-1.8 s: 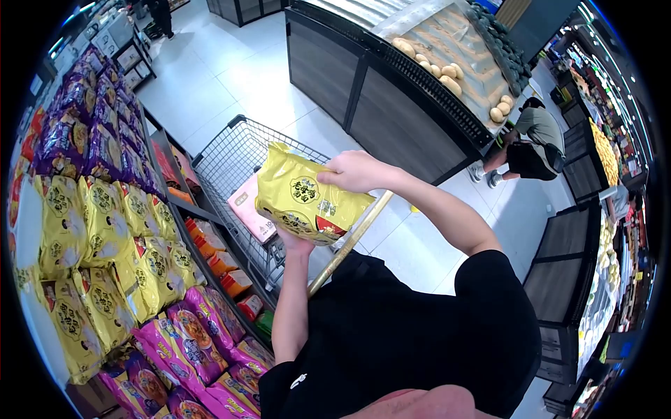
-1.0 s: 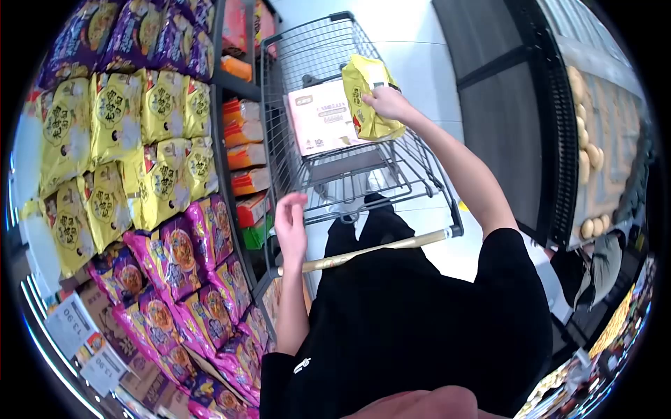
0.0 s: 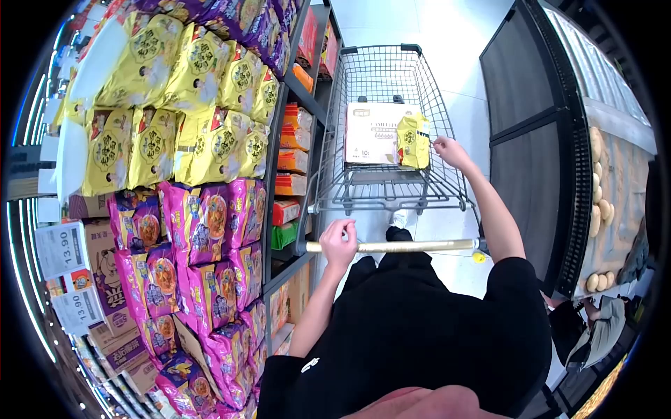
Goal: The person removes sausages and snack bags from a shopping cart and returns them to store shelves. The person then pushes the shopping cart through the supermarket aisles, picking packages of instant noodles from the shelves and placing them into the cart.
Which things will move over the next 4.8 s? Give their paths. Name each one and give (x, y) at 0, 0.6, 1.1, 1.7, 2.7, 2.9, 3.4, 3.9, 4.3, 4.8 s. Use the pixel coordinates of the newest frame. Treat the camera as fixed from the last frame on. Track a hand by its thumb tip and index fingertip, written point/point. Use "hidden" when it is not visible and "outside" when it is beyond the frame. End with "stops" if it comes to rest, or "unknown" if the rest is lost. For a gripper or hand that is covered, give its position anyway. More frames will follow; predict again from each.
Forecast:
wire shopping cart: (386, 147) (377, 155) (393, 122) (404, 72) (395, 3) outside outside outside outside outside
left hand: (350, 224)/(351, 224) (350, 225)/(345, 222) (349, 181)/(340, 178) (355, 125)/(350, 123) (353, 45)/(350, 44) (352, 32)/(351, 32) (362, 10)/(360, 9) outside outside outside
right hand: (435, 147)/(436, 146) (441, 209)/(447, 215) (436, 168)/(442, 176) (437, 137)/(441, 129) (435, 54)/(437, 53) (433, 41)/(435, 41) (435, 20)/(437, 19) outside outside outside

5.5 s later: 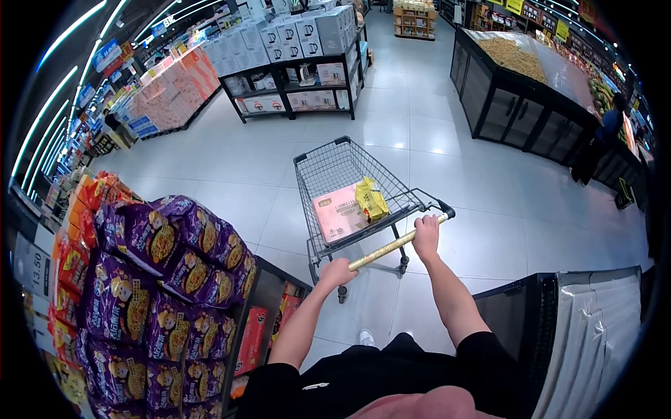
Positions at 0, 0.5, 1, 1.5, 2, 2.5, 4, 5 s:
wire shopping cart: (352, 204) (367, 159) (380, 138) (383, 153) (377, 156) (356, 132) (312, 113) (290, 127)
left hand: (354, 272)/(348, 270) (368, 215)/(361, 212) (373, 189)/(366, 189) (385, 227)/(377, 227) (382, 232)/(379, 231) (345, 182)/(342, 180) (328, 150)/(323, 150) (317, 164)/(315, 163)
right hand: (418, 229)/(417, 225) (417, 177)/(416, 172) (418, 157)/(418, 151) (433, 193)/(432, 186) (434, 198)/(431, 192) (400, 156)/(394, 143) (363, 126)/(357, 130) (337, 129)/(330, 133)

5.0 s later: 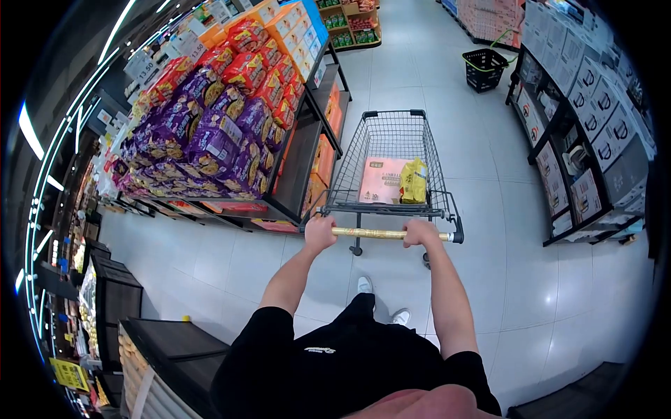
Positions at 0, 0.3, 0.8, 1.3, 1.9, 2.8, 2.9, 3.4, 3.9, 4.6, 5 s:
wire shopping cart: (392, 176) (373, 161) (346, 143) (336, 133) (338, 120) (319, 130) (316, 136) (317, 142) (312, 138) (297, 121) (297, 121)
purple instant noodle pack: (176, 126) (176, 126) (176, 126) (176, 126) (176, 126) (176, 126) (176, 126) (175, 134) (169, 124) (285, 134) (301, 145)
left hand: (333, 230)/(333, 227) (321, 210)/(320, 208) (309, 184)/(308, 181) (304, 171)/(303, 169) (304, 160)/(302, 157) (303, 170)/(302, 174) (303, 171)/(303, 175) (305, 180)/(308, 180) (304, 181)/(304, 181) (293, 165)/(302, 157) (289, 167)/(306, 162)
right hand: (408, 246)/(406, 235) (393, 229)/(394, 222) (377, 198)/(380, 191) (367, 184)/(370, 182) (348, 160)/(345, 171) (250, 120)/(244, 118) (219, 112)/(208, 110) (165, 107)/(160, 109) (159, 93)/(156, 96) (262, 99)/(260, 99) (287, 123)/(298, 117)

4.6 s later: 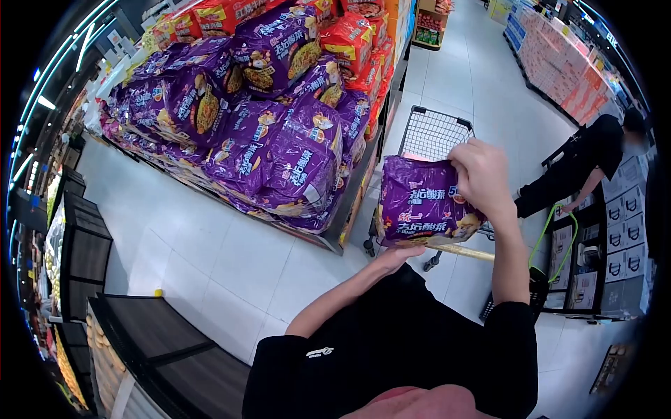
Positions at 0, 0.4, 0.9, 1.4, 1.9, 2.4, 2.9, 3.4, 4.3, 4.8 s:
wire shopping cart: (432, 157) (432, 157) (432, 157) (423, 171) (434, 156) (438, 149) (436, 158) (429, 170) (448, 135) (451, 120)
purple instant noodle pack: (428, 201) (448, 231) (469, 224) (467, 150) (431, 170) (431, 181) stops
left hand: (423, 249)/(428, 231) (424, 256)/(434, 244) (439, 234)/(449, 232) (428, 231)/(417, 237) (416, 218)/(409, 224) (413, 212)/(409, 218) (423, 217)/(415, 217) (419, 232)/(412, 223) (415, 176)/(414, 172) (423, 154)/(422, 149)
right hand: (458, 164)/(455, 163) (474, 223)/(483, 215) (497, 201)/(496, 211) (485, 134)/(483, 146) (438, 163)/(442, 170) (436, 180)/(439, 185) (462, 192)/(464, 196) (465, 229)/(466, 237) (465, 180)/(466, 188) (470, 154)/(471, 162)

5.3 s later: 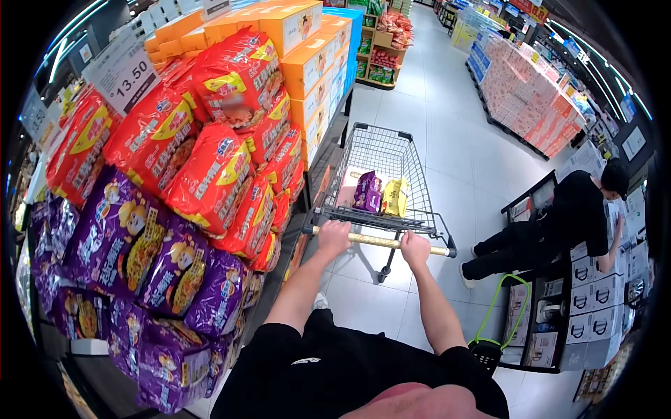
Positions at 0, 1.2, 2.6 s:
wire shopping cart: (380, 189) (407, 122) (408, 79)
left hand: (347, 236)/(346, 233) (376, 155)/(376, 152) (395, 98)/(395, 96)
right hand: (405, 233)/(407, 239) (422, 155)/(424, 159) (429, 102)/(430, 105)

